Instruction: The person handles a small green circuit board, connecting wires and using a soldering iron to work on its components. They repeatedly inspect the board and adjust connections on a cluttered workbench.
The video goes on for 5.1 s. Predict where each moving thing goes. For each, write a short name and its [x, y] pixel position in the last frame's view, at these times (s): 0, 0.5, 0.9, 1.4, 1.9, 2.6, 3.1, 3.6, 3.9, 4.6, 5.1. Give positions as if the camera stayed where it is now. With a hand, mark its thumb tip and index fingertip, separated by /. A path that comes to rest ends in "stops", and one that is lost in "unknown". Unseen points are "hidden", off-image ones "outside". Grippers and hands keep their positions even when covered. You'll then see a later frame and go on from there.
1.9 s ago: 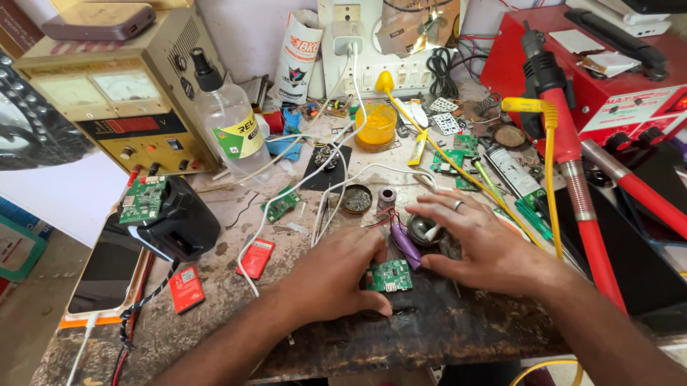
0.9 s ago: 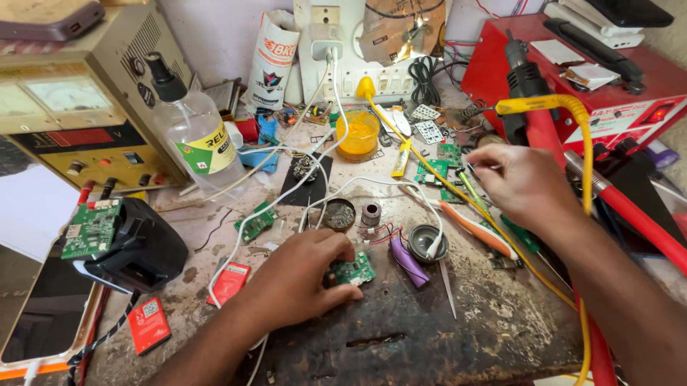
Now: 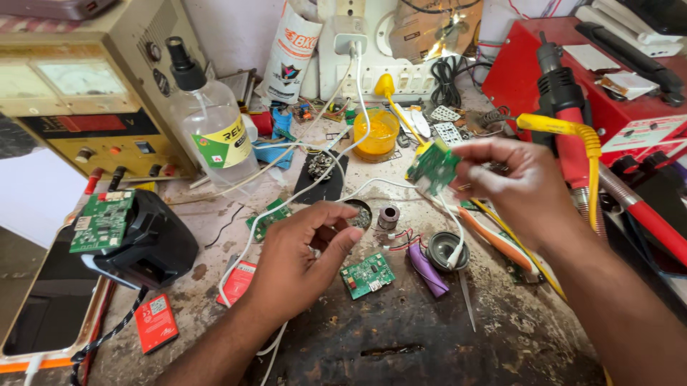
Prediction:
green circuit board with metal card slot: [434, 168] [379, 229] [372, 230] [367, 234] [372, 233] [378, 231] [386, 236] [387, 249] [390, 254] [395, 262] [395, 264]
left hand: [356, 233]/[354, 215] [365, 251]/[366, 201] [364, 262]/[363, 205] [361, 252]/[367, 224] [369, 254]/[364, 229] [366, 255]/[354, 235] [373, 255]/[374, 226] [364, 249]/[367, 234] [368, 247]/[367, 239] [370, 257]/[367, 250] [373, 263]/[367, 254]
right hand: [466, 167]/[454, 154] [411, 230]/[403, 222] [407, 233]/[397, 225] [403, 242]/[401, 225] [398, 244]/[405, 230] [409, 279]/[406, 264] [401, 224]/[405, 206] [398, 223]/[399, 205] [397, 227]/[396, 209] [396, 230]/[393, 211] [394, 233]/[386, 221]

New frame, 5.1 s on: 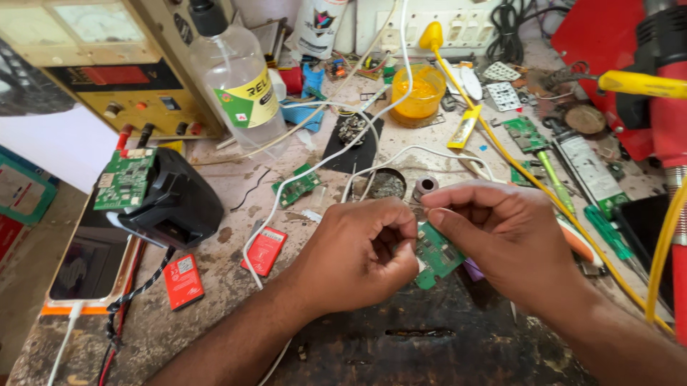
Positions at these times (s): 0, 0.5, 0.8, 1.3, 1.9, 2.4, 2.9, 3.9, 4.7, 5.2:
green circuit board with metal card slot: [436, 255] [428, 256] [433, 248] [429, 255] [382, 195] [313, 144] [307, 137] [336, 151] [352, 172] [355, 173]
black tweezers: hidden hidden hidden hidden hidden [349, 226] [342, 238] [449, 162] [381, 180] [381, 179]
left hand: [410, 254]/[403, 242] [418, 240]/[401, 242] [424, 232]/[409, 231] [402, 214]/[434, 206] [360, 184]/[386, 151] [294, 148]/[303, 98] [278, 139]/[294, 89] [336, 171]/[320, 121] [369, 203]/[362, 171] [370, 202]/[364, 171]
right hand: [437, 218]/[427, 203] [436, 219]/[424, 198] [441, 214]/[430, 194] [447, 218]/[440, 194] [567, 199]/[564, 181] [437, 235]/[424, 182] [368, 249]/[346, 241] [458, 123]/[448, 85] [404, 192]/[390, 166] [399, 194]/[390, 169]

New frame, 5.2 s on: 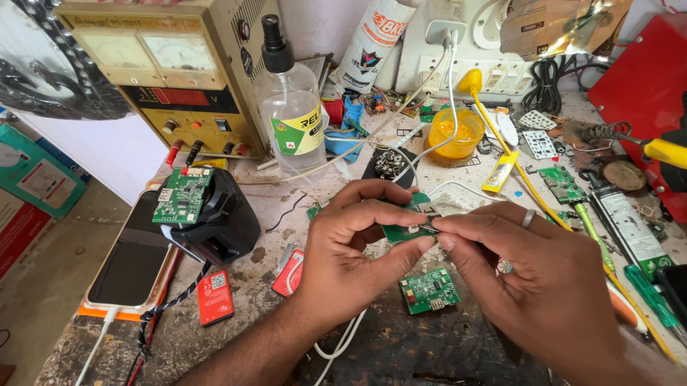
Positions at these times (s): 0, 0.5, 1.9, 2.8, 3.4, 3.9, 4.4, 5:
green circuit board with metal card slot: [410, 220] [412, 221] [409, 215] [426, 227] [425, 229] [426, 225] [435, 238] [444, 245]
black tweezers: [440, 231] [442, 232] [442, 239] [479, 248] [486, 252] [478, 251] [470, 249] hidden
left hand: [422, 250]/[419, 220] [425, 252]/[419, 220] [421, 249]/[397, 190] [433, 265]/[407, 170] [432, 265]/[409, 175] [431, 262]/[399, 159] [407, 233]/[445, 186] [415, 241]/[455, 200]
right hand: [453, 246]/[447, 220] [448, 246]/[445, 216] [444, 251]/[449, 227] [471, 260]/[463, 234] [466, 261]/[461, 234] [469, 266]/[466, 237] [483, 260]/[477, 231] [469, 258]/[464, 232]

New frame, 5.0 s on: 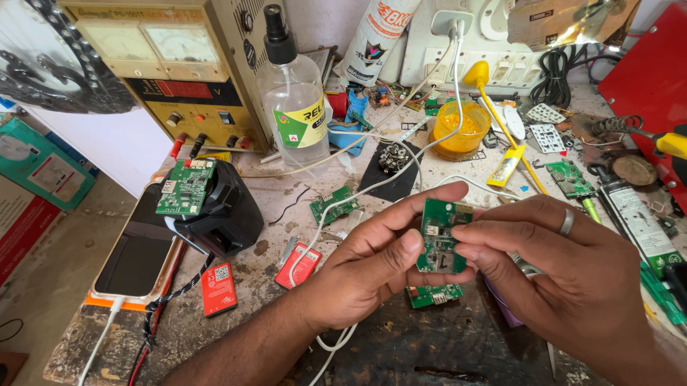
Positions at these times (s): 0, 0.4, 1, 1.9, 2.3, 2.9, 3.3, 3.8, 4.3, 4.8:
green circuit board with metal card slot: [444, 237] [448, 241] [447, 243] [446, 244] [446, 247] [431, 221] [429, 223] [429, 228] [422, 221] [430, 227]
black tweezers: hidden hidden hidden hidden hidden [505, 255] [502, 252] [522, 231] [498, 243] [505, 244]
left hand: [414, 232]/[456, 192] [417, 240]/[457, 194] [414, 243]/[457, 198] [416, 244]/[455, 201] [421, 247]/[459, 204] [428, 242]/[420, 192] [433, 252]/[422, 213] [444, 257]/[420, 222] [437, 255]/[417, 219] [444, 253]/[420, 218]
right hand: [470, 251]/[465, 225] [467, 252]/[465, 229] [466, 255]/[465, 231] [461, 255]/[461, 234] [466, 253]/[466, 240] [464, 254]/[465, 229] [460, 249]/[458, 228] [482, 218]/[479, 209] [458, 243]/[453, 225] [460, 228]/[459, 217]

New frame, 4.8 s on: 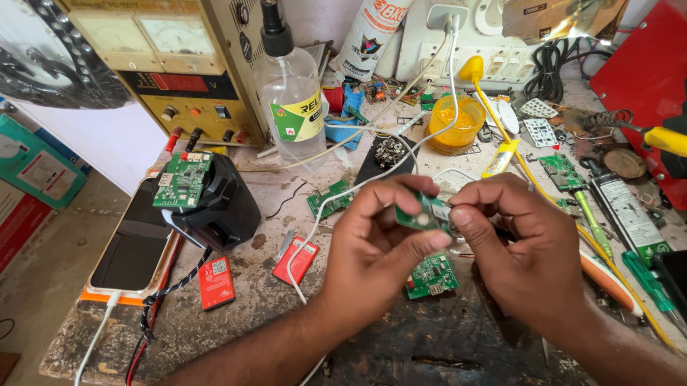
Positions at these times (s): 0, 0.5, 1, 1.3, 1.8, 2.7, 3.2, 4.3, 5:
green circuit board with metal card slot: [427, 214] [432, 209] [446, 226] [446, 231] [419, 203] [403, 196] [405, 201] [481, 198] [479, 199]
black tweezers: [499, 232] [494, 221] [492, 233] [505, 219] [524, 197] hidden hidden hidden hidden
purple cylindrical battery: [500, 284] [500, 284] [500, 284] [500, 284] [500, 284] [500, 284] [500, 284] [507, 236] [503, 235]
left hand: [441, 239]/[418, 206] [418, 227]/[434, 159] [424, 237]/[454, 177] [432, 249]/[456, 191] [413, 215]/[421, 156] [376, 182]/[412, 164] [381, 188]/[414, 168] [453, 187]/[491, 160] [443, 183]/[489, 160]
right hand: [456, 217]/[455, 206] [463, 235]/[463, 210] [466, 248]/[468, 219] [463, 246]/[465, 224] [492, 211]/[494, 183] [524, 239]/[506, 217] [476, 219]/[472, 203] [514, 216]/[510, 199] [517, 217]/[512, 199]

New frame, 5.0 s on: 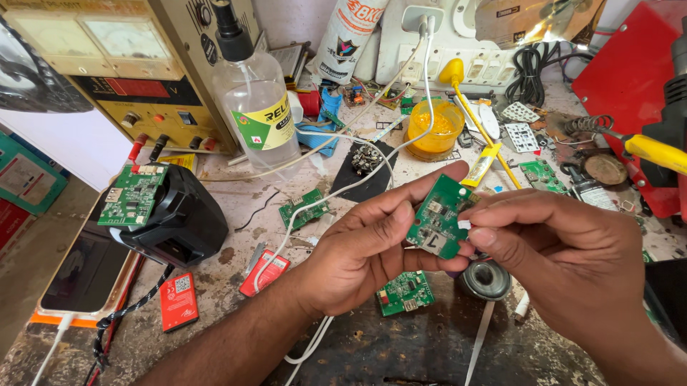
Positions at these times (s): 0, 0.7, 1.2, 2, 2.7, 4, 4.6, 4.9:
green circuit board with metal card slot: [442, 217] [444, 213] [446, 216] [456, 218] [456, 221] [451, 221] [459, 218] [422, 214]
left hand: [400, 201]/[455, 172] [417, 222]/[450, 170] [431, 246]/[455, 174] [419, 222]/[459, 177] [423, 228]/[463, 181] [418, 230]/[442, 178] [441, 243]/[458, 164] [456, 253]/[435, 168]
right hand: [486, 234]/[481, 214] [491, 228]/[507, 196] [488, 233]/[485, 207] [490, 235]/[514, 195] [490, 239]/[511, 198] [487, 242]/[514, 196] [490, 235]/[514, 190] [487, 223]/[492, 187]

